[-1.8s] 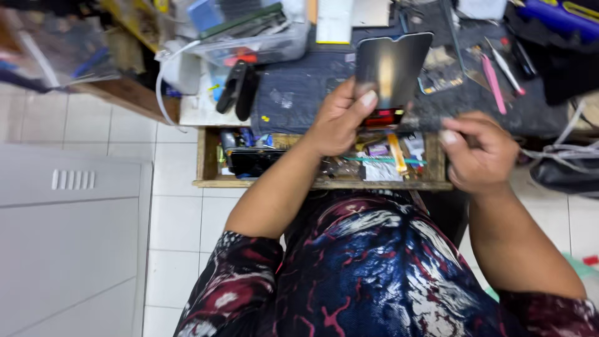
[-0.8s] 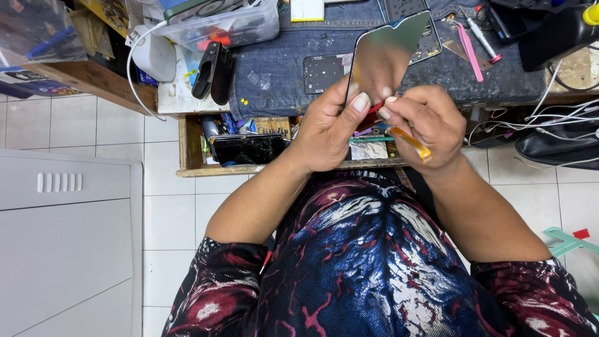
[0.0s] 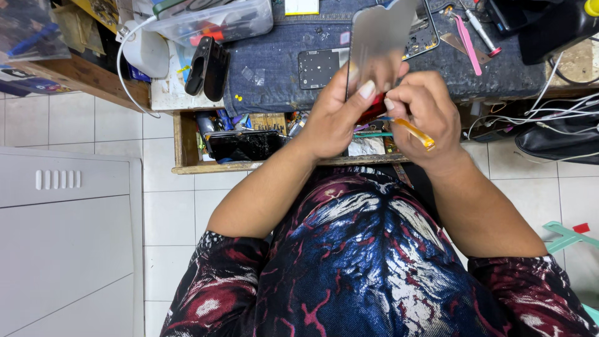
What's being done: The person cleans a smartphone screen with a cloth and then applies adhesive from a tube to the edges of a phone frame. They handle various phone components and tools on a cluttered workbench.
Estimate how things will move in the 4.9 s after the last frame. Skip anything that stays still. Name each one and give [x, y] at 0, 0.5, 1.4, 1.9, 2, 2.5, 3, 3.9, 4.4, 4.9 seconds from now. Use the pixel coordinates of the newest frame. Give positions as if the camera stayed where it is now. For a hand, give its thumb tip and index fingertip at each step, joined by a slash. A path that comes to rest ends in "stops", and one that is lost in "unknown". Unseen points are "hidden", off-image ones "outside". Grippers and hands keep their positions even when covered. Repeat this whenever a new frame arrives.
phone screen panel with flex cable: [379, 51] [377, 56] [361, 76] [371, 97] [372, 98] [366, 81] [349, 88] [356, 113] [338, 96] [334, 91]
red protective film: [373, 108] [363, 114] [393, 130] [360, 124] [360, 124] [360, 124] [360, 124] hidden hidden hidden
small blue film strip: hidden [376, 124] [357, 141] [347, 149] [346, 148] [346, 138] [345, 125] [352, 131] stops
left hand: [367, 88]/[382, 59] [365, 82]/[386, 61] [335, 90]/[371, 78] [355, 117]/[370, 92] [355, 117]/[371, 91] [360, 105]/[363, 66] [332, 123]/[347, 81] [340, 137]/[353, 97] [327, 131]/[342, 86] [326, 123]/[348, 92]
right hand: [389, 96]/[394, 92] [387, 116]/[389, 113] [413, 117]/[410, 113] [412, 73]/[413, 66] [407, 74]/[414, 71] [405, 78]/[412, 78] [378, 126]/[378, 127] [367, 139]/[356, 133] [361, 135]/[357, 137] [363, 137]/[358, 137]

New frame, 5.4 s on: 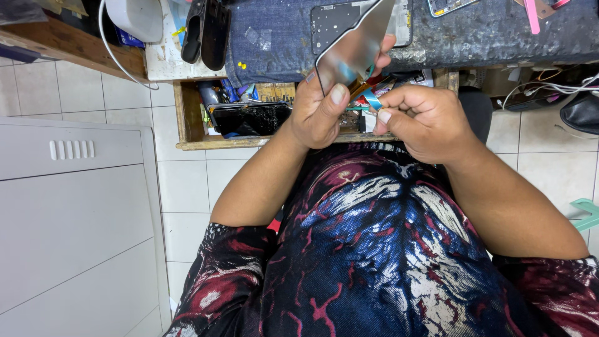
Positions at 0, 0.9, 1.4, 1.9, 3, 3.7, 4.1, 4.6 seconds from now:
phone screen panel with flex cable: [356, 51] [377, 54] [374, 54] [375, 57] [380, 61] [380, 57] [385, 62] [384, 61]
small blue film strip: [372, 99] [379, 98] [380, 105] [381, 105] [387, 98] stops
left hand: [343, 91]/[374, 58] [360, 94]/[387, 55] [373, 94]/[383, 49] [378, 95]/[389, 58] [379, 90]/[394, 51] [373, 90]/[395, 57] [380, 94]/[397, 50] [379, 90]/[401, 51]
right hand: [384, 113]/[377, 112] [382, 111]/[380, 112] [385, 111]/[377, 110] [386, 111]/[378, 108] [392, 104]/[390, 105] [391, 111]/[381, 106] [392, 107]/[385, 104] [394, 102]/[397, 90]

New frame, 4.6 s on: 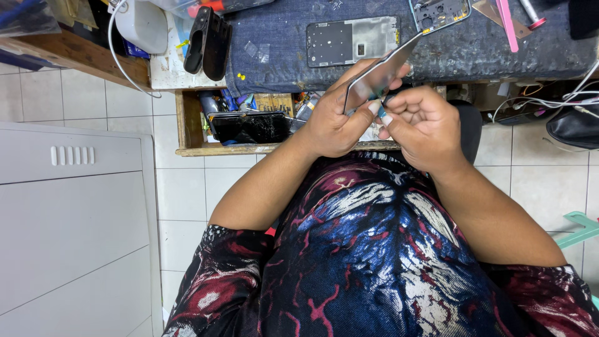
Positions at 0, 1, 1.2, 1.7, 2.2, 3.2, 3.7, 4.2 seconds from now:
phone screen panel with flex cable: [378, 77] [375, 74] [376, 69] [381, 74] [380, 72] [381, 80] [379, 87] [355, 75]
small blue film strip: [382, 112] [381, 110] [378, 112] [410, 116] [402, 117] [388, 118] hidden hidden
left hand: [374, 103]/[393, 68] [374, 100]/[379, 56] [374, 99]/[379, 54] [377, 102]/[384, 53] [377, 100]/[383, 57] [377, 105]/[384, 58] [383, 109]/[390, 61] [363, 99]/[378, 63]
right hand: [388, 115]/[391, 104] [384, 111]/[388, 106] [380, 120]/[384, 115] [382, 111]/[386, 105] [387, 104]/[390, 96] [392, 116]/[384, 112] [387, 114]/[387, 116] [369, 132]/[391, 89]

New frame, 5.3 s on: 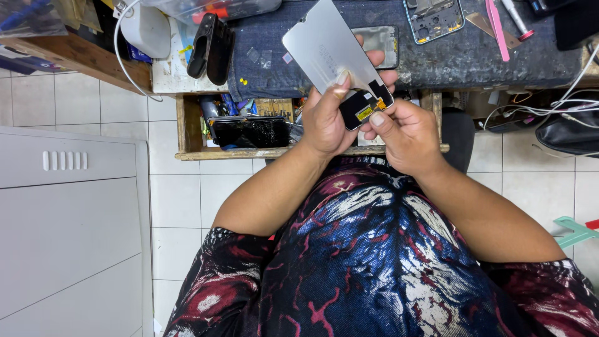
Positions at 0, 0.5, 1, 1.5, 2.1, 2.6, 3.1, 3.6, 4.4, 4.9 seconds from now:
phone screen panel with flex cable: [337, 60] [340, 67] [341, 69] [339, 66] [346, 70] [346, 72] [345, 72] [348, 69] [350, 64] [344, 67]
left hand: [344, 75]/[357, 44] [352, 84]/[362, 47] [355, 85]/[365, 53] [346, 76]/[358, 45] [360, 92]/[370, 53] [359, 87]/[369, 52] [361, 89]/[370, 55] [361, 93]/[371, 52] [383, 108]/[383, 94] [376, 107]/[373, 91]
right hand: [376, 116]/[370, 120] [381, 113]/[375, 123] [385, 113]/[383, 122] [377, 118]/[377, 118] [381, 119]/[378, 116] [388, 121]/[380, 119] [389, 116]/[383, 121] [394, 105]/[390, 112] [410, 103]/[400, 103] [409, 94]/[392, 95]

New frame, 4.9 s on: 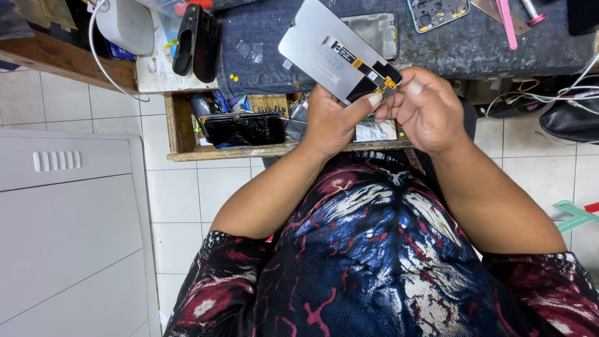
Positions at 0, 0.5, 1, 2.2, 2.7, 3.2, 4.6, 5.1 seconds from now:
phone screen panel with flex cable: [339, 54] [404, 67] [437, 85] [376, 86] [351, 90] [334, 82] [263, 81] [287, 105]
left hand: [374, 96]/[370, 79] [384, 143]/[388, 105] [299, 122]/[299, 112] [385, 98]/[387, 83] [352, 88]/[355, 80] [332, 80]/[338, 70] [262, 80]/[262, 78] [287, 105]/[288, 102]
right hand: [409, 82]/[391, 83] [458, 80]/[463, 62] [493, 70]/[489, 52] [402, 94]/[392, 60] [495, 102]/[483, 77] [523, 69]/[527, 46] unknown

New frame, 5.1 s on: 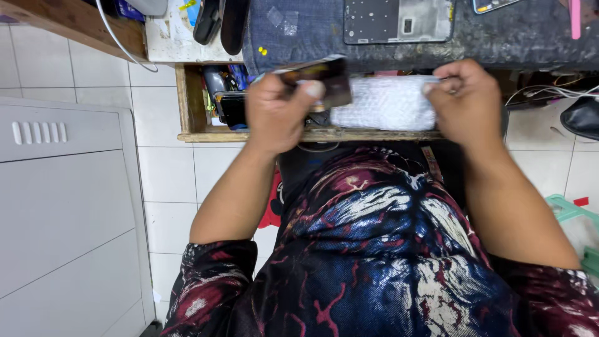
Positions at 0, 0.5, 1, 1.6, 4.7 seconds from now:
phone screen panel with flex cable: [316, 84] [372, 81] [368, 81] [367, 81] hidden
left hand: [317, 84]/[316, 80] [385, 77]/[388, 69] [364, 85]/[366, 78] [360, 86]/[355, 75] [538, 202]/[548, 195]
right hand: [418, 73]/[429, 60] [401, 101]/[409, 82] [406, 104]/[413, 86] [404, 107]/[412, 89] outside

